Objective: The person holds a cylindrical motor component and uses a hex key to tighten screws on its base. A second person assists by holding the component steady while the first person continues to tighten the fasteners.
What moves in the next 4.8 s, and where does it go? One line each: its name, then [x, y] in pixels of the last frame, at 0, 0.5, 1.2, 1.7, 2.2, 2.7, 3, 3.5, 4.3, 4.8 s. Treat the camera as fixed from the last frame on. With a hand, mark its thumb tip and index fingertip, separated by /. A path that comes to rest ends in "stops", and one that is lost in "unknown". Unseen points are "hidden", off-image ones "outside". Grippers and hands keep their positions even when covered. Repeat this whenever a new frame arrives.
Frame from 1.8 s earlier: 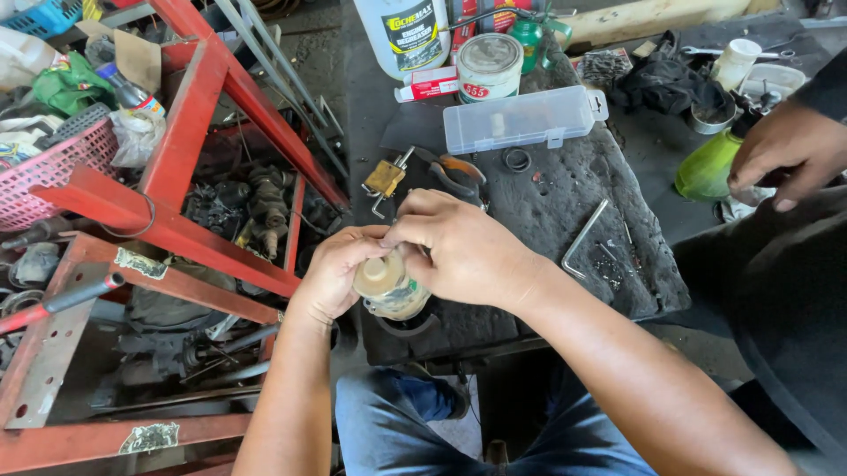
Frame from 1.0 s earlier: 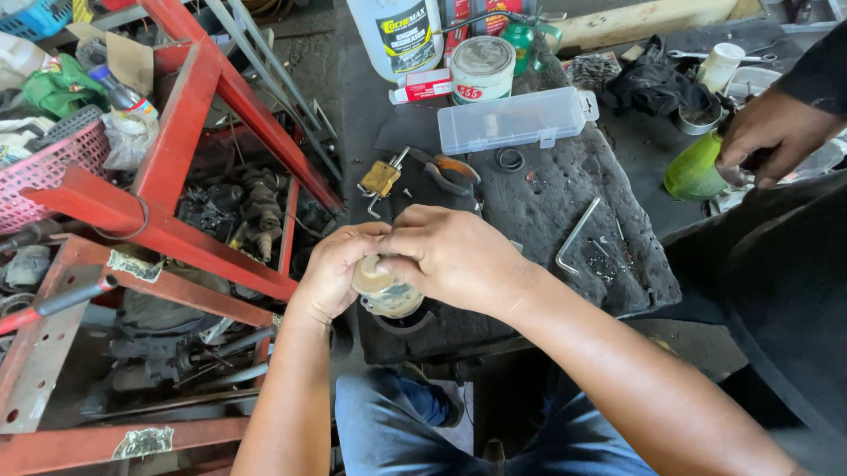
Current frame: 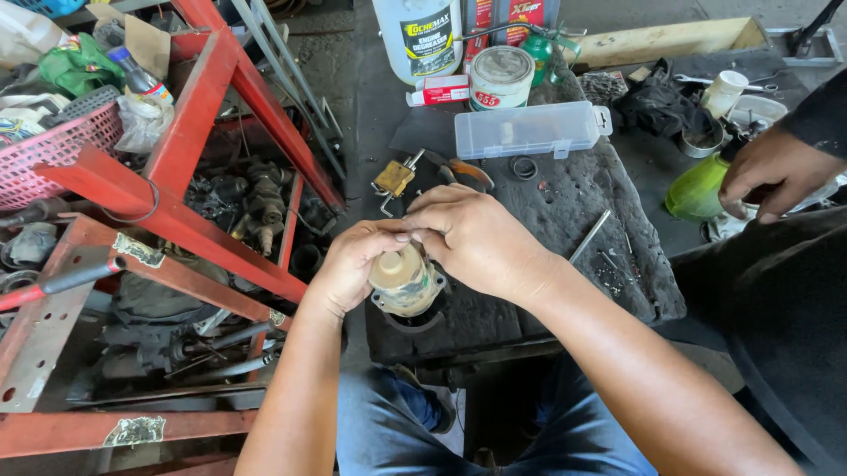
small thin hex key: hidden hidden hidden hidden hidden hidden hidden hidden [402, 234] [362, 228]
left hand: [403, 242]/[415, 231] [404, 250]/[418, 236] [400, 245]/[410, 234] [403, 247]/[414, 239] [400, 246]/[411, 235] [399, 246]/[411, 235] [404, 249]/[417, 238] [404, 248]/[413, 241] [424, 248]/[428, 240] [392, 230]/[392, 217]
right hand: [414, 232]/[405, 234] [408, 250]/[398, 250] [424, 234]/[407, 246] [419, 244]/[403, 250] [417, 246]/[402, 247] [418, 234]/[405, 239] [409, 236]/[395, 242] [413, 248]/[402, 248] [418, 228]/[393, 224] [432, 264]/[426, 259]

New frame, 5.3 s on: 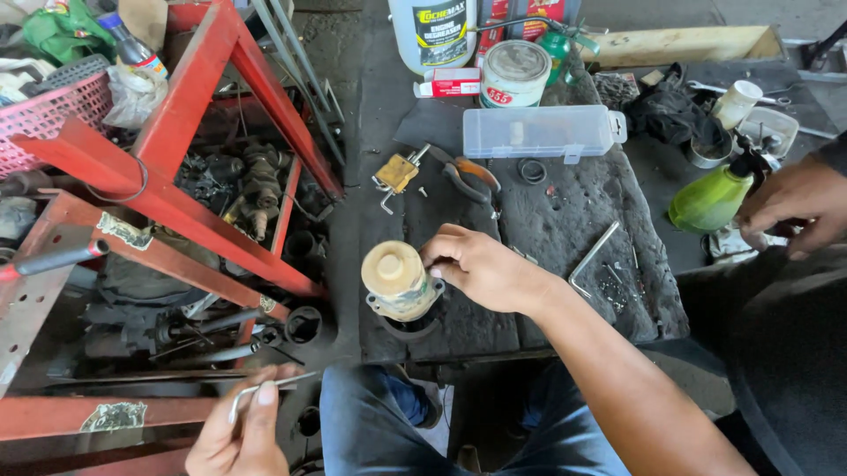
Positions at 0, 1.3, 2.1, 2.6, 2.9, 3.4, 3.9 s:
small thin hex key: [267, 386] [305, 368] [289, 387] [294, 358] [316, 354] [306, 371] [270, 375]
left hand: [269, 380]/[273, 372] [307, 373]/[311, 363] [310, 386]/[326, 377] [308, 366]/[318, 355] [322, 363]/[330, 355] [317, 376]/[332, 369] [303, 373]/[313, 368]
right hand: [435, 267]/[426, 269] [437, 272]/[427, 261] [428, 266]/[409, 254] stops

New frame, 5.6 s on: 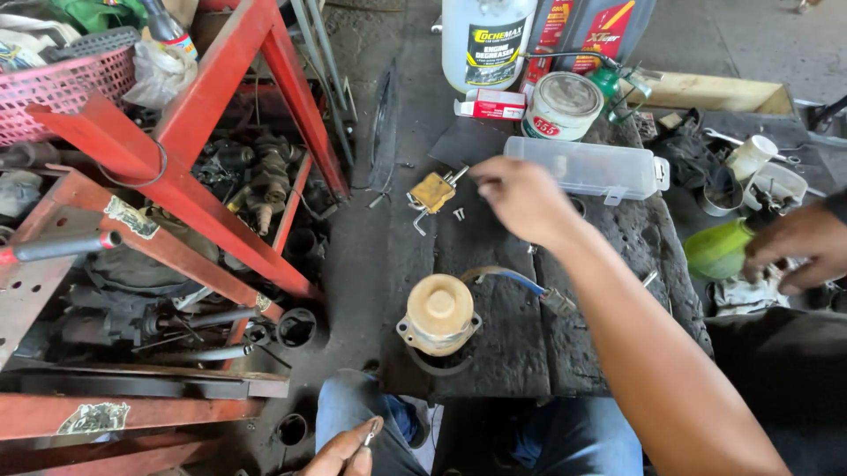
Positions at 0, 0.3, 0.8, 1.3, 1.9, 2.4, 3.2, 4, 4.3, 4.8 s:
cylindrical motor with cable and plug: [439, 315] [439, 315] [439, 315] [442, 307] [490, 307] [512, 330] [544, 337] [528, 326] [543, 323] [560, 354]
small thin hex key: [372, 432] [480, 458] [645, 323] [668, 310] stops
left hand: [371, 442]/[385, 417] [479, 464]/[482, 450] [470, 409]/[426, 359] [479, 343]/[433, 297] [507, 324]/[495, 289] [536, 356]/[515, 305] [583, 348]/[536, 309] [573, 312]/[528, 290] [598, 331]/[542, 288] [611, 383]/[602, 315]
right hand: [486, 190]/[476, 178] [514, 455]/[500, 423] [686, 361]/[681, 355] [605, 402]/[612, 371] [577, 427]/[581, 391] [557, 417]/[579, 370] [623, 358]/[572, 326] [611, 337]/[585, 339] [603, 324]/[572, 336] [566, 331]/[526, 369]

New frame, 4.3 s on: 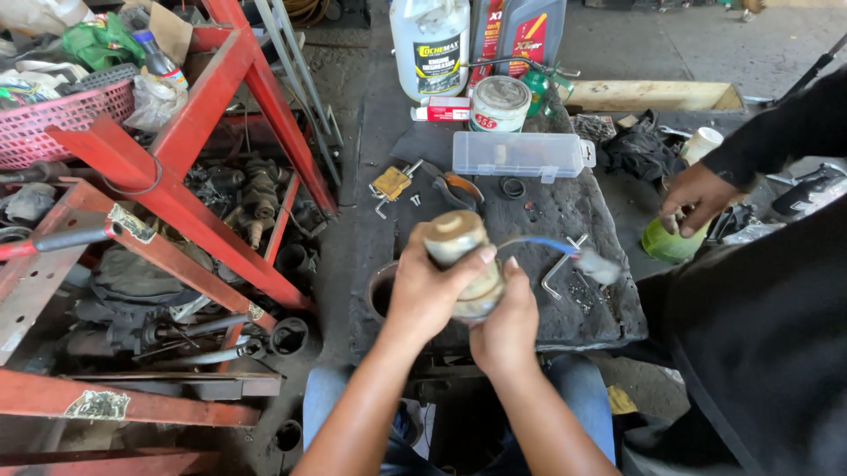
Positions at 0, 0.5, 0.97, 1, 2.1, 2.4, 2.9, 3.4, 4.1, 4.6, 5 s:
cylindrical motor with cable and plug: [466, 266] [472, 282] [475, 279] [475, 280] [517, 289] [529, 284] [530, 284] [569, 278] [452, 280] [463, 283] [465, 282]
left hand: [493, 254]/[458, 233] [483, 273]/[483, 232] [504, 252]/[448, 252] [503, 253]/[447, 254] [558, 284]/[497, 255] [570, 276]/[512, 250] [570, 269]/[519, 247] [615, 304]/[577, 240] [470, 253]/[458, 231] [483, 266]/[485, 242] [477, 252]/[482, 237]
right hand: [511, 260]/[491, 274] [484, 270]/[452, 301] [503, 281]/[471, 296] [506, 282]/[476, 295] [495, 349]/[525, 309] [511, 340]/[542, 300] [515, 336]/[544, 291] [537, 360]/[537, 329] [457, 356]/[478, 324] [455, 391]/[454, 377] [517, 428]/[525, 414]

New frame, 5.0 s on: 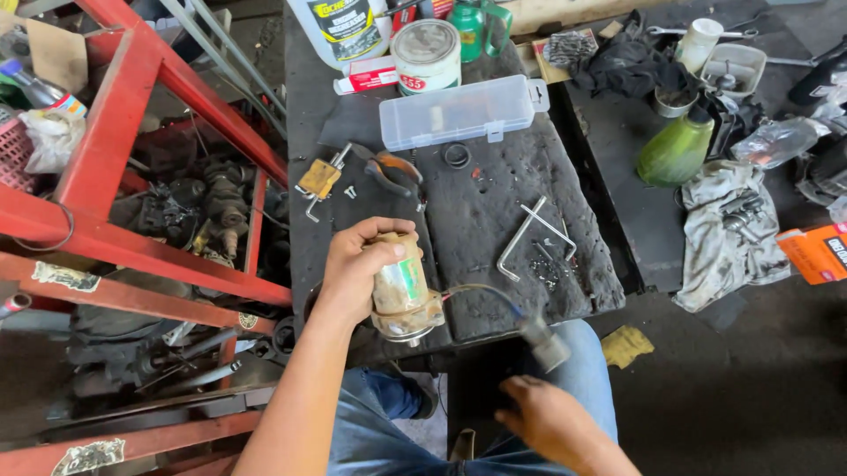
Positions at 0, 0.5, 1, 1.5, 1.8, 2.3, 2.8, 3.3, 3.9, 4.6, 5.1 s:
large silver hex key: [519, 234] [519, 234] [519, 234] [519, 234] [519, 234] [519, 234] [519, 234] [505, 239] [511, 221] [462, 290] [445, 334]
left hand: [404, 253]/[411, 232] [424, 257]/[415, 242] [423, 257]/[417, 242] [408, 251]/[408, 233] [405, 244]/[407, 231] [420, 250]/[415, 238] [409, 257]/[403, 244] [408, 255]/[401, 240] [413, 255]/[404, 241] [412, 254]/[403, 240] [408, 255]/[403, 253]
right hand: [499, 416]/[508, 399] [526, 358]/[557, 325] [529, 363]/[560, 325] [559, 373]/[573, 340] [552, 373]/[567, 339] [548, 365]/[551, 344] [595, 237]/[598, 225] [502, 235]/[523, 230] [492, 245]/[527, 255] [480, 296]/[508, 297] [456, 351]/[455, 342]

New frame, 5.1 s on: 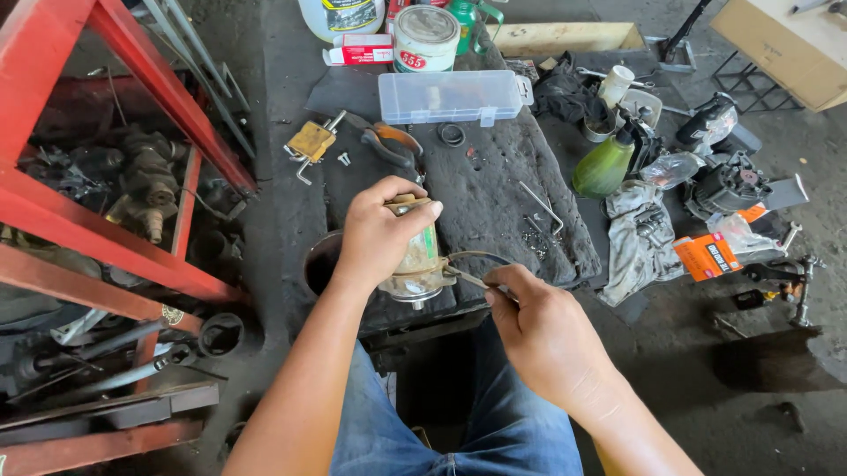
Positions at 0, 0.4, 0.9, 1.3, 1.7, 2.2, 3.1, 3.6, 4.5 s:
large silver hex key: [476, 282] [466, 283] [464, 284] [498, 255] [603, 267] [545, 234] [506, 213] stops
screwdriver with long steel shaft: hidden hidden hidden hidden hidden hidden hidden [795, 358] [450, 439]
left hand: [435, 208]/[428, 206] [437, 207]/[428, 206] [435, 207]/[428, 208] [434, 209]/[428, 205] [440, 228]/[435, 211] [440, 224]/[434, 203] [436, 221]/[431, 208] [436, 221]/[430, 209] [448, 227]/[442, 201]
right hand: [492, 295]/[487, 289] [478, 301]/[470, 292] [475, 304]/[469, 299] [516, 288]/[512, 278] [619, 300]/[621, 279] [563, 266]/[555, 238] [623, 308]/[616, 335] outside/[838, 347] [514, 459]/[507, 411]

